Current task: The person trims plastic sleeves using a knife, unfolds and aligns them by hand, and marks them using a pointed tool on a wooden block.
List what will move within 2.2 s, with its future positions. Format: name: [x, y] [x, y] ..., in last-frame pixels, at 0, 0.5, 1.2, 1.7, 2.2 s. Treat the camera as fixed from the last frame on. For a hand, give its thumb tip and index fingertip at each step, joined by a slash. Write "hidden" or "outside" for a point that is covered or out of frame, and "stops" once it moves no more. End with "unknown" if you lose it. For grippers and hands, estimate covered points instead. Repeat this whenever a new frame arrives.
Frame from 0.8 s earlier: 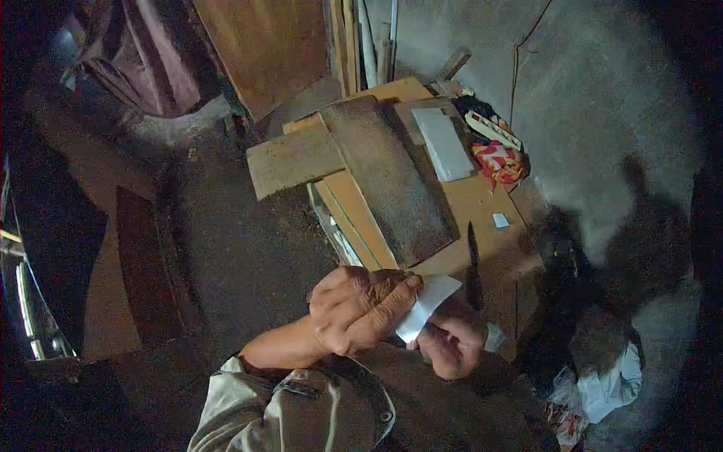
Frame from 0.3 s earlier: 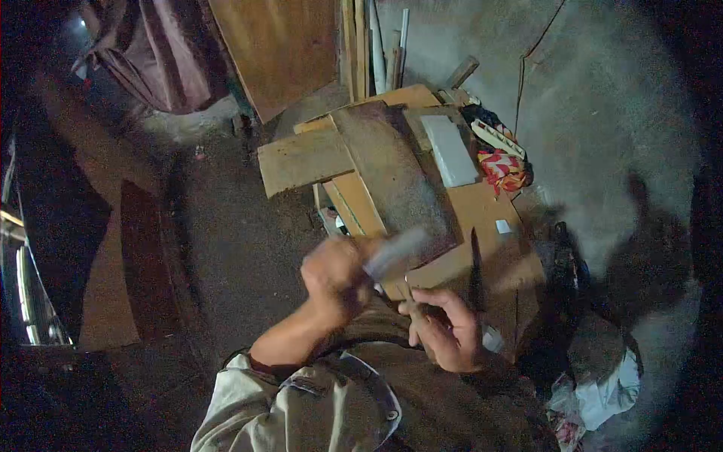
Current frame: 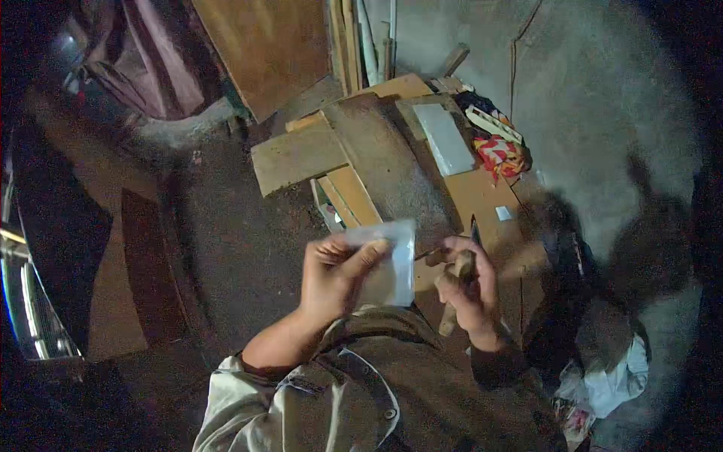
stack of clear plastic sleeves: [382, 263] [406, 260] [411, 259] [432, 264] [551, 320]
wooden-handled awl: [459, 285] [445, 280] [446, 275] [460, 268] [540, 350]
left hand: [382, 246]/[385, 245] [396, 265]/[401, 260] [402, 262]/[403, 256] [415, 260]/[416, 254] [426, 258]/[426, 252]
right hand: [439, 273]/[446, 245] [425, 262]/[428, 264] [425, 261]/[432, 259] [447, 271]/[452, 268] [548, 327]/[548, 326]

